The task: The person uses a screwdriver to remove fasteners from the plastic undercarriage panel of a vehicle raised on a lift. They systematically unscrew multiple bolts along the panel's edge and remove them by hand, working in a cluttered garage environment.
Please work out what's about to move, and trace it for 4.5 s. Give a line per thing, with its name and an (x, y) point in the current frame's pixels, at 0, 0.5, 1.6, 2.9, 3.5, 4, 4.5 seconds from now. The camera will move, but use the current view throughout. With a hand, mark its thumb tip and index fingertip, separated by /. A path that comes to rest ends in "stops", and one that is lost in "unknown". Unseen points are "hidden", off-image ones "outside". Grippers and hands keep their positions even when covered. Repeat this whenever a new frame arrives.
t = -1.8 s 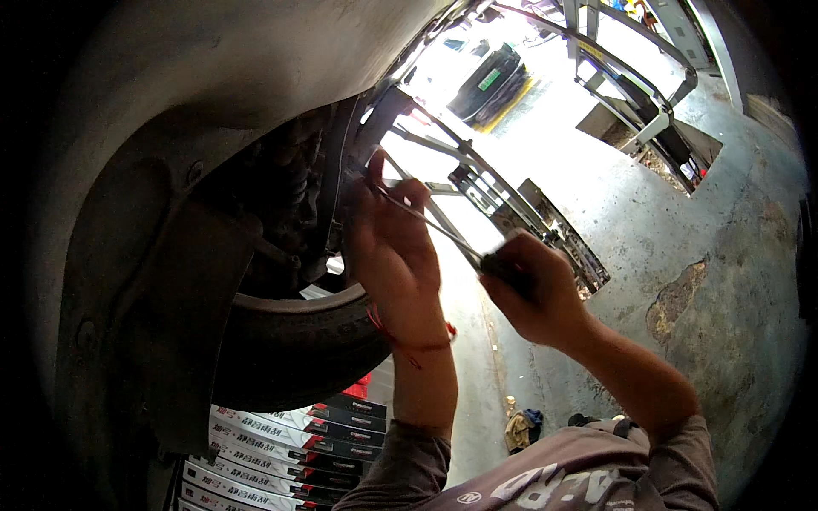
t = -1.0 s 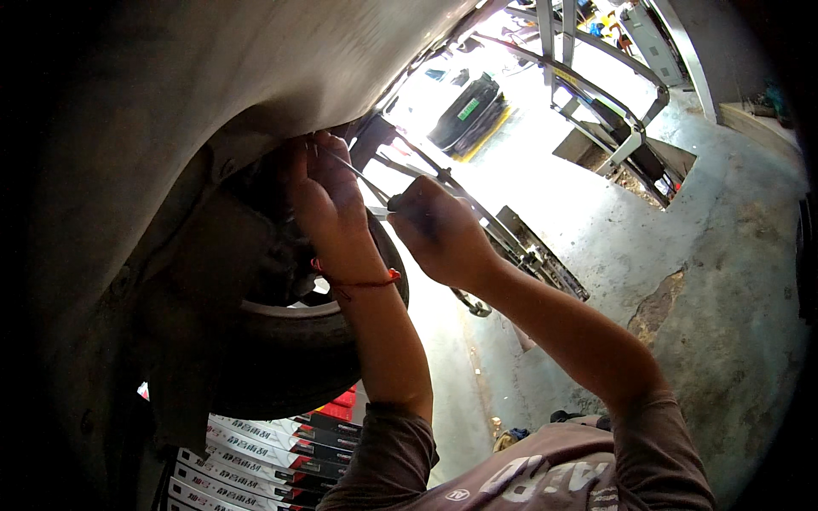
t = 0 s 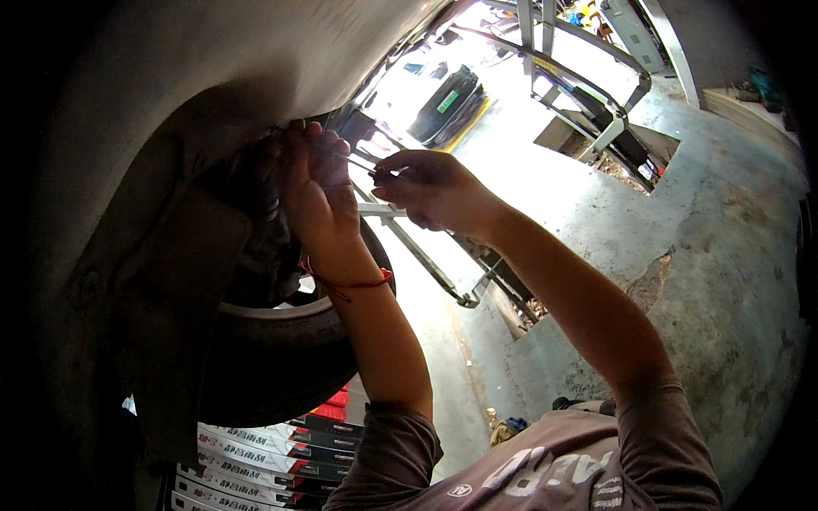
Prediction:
black-handled screwdriver: (374, 171) (382, 166) (376, 177) (366, 184) (350, 184) (674, 450) (723, 497)
left hand: (290, 141)/(296, 124) (289, 140)/(299, 123) (290, 132)/(298, 129) (322, 155)/(301, 136) (322, 161)/(300, 135) (285, 150)/(289, 135) (573, 446)/(568, 446)
right hand: (382, 199)/(382, 185) (429, 166)/(415, 202) (440, 163)/(410, 209) (396, 180)/(380, 210) (349, 207)/(355, 221) (340, 219)/(345, 211) (709, 510)/outside

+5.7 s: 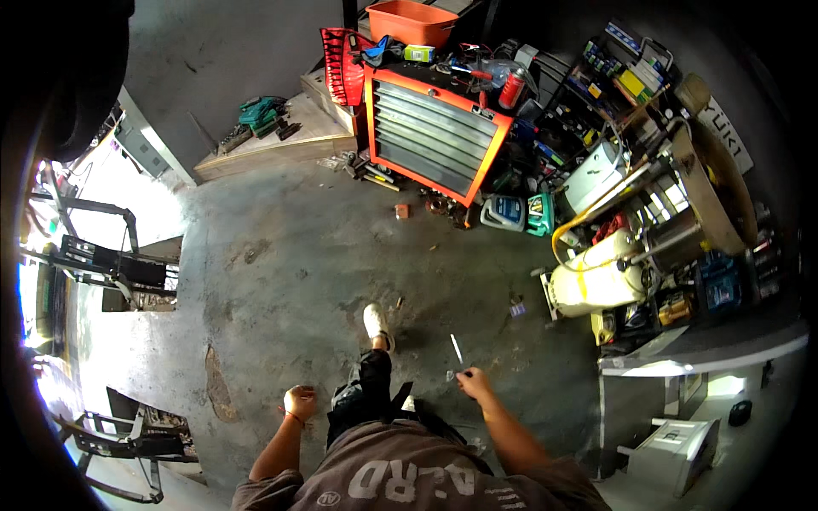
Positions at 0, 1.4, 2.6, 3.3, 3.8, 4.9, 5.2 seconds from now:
black-handled screwdriver: (460, 359) (420, 74) hidden hidden hidden hidden hidden
left hand: (312, 389)/(311, 393) (323, 212)/(325, 221) (208, 187)/(212, 191) (132, 194)/(137, 194) (126, 209)/(127, 209) (96, 210)/(97, 210) (94, 189)/(96, 191)
right hand: (454, 372)/(459, 373) (419, 75)/(417, 70) (197, 109)/(201, 110) (150, 144)/(155, 145) (117, 168)/(120, 169) (121, 128)/(123, 126) (121, 128)/(122, 127)

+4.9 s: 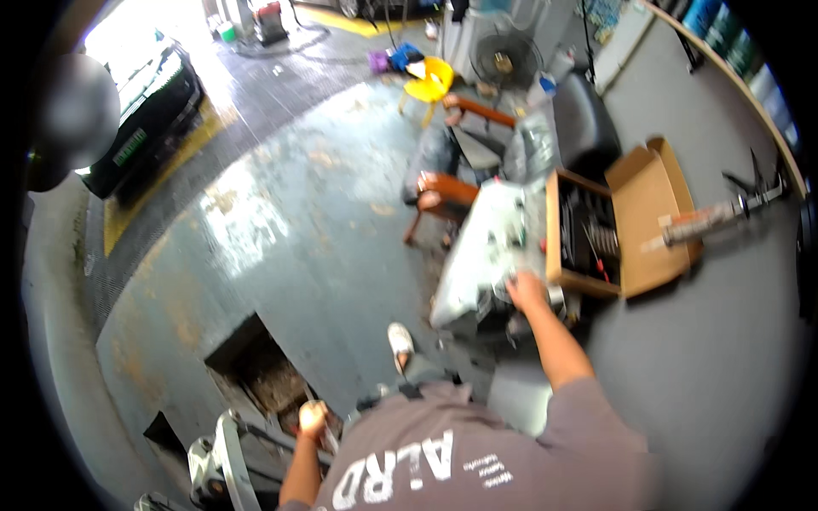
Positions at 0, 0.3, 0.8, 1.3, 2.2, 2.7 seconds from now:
left hand: (325, 413)/(330, 418) (356, 415)/(356, 411) (350, 374)/(352, 372) (330, 404)/(331, 409) (415, 376)/(413, 370) (394, 357)/(393, 353)
right hand: (509, 288)/(514, 283) (511, 293)/(512, 289) (514, 293)/(518, 289) (518, 293)/(522, 290) (517, 297)/(520, 293) (519, 302)/(522, 298)

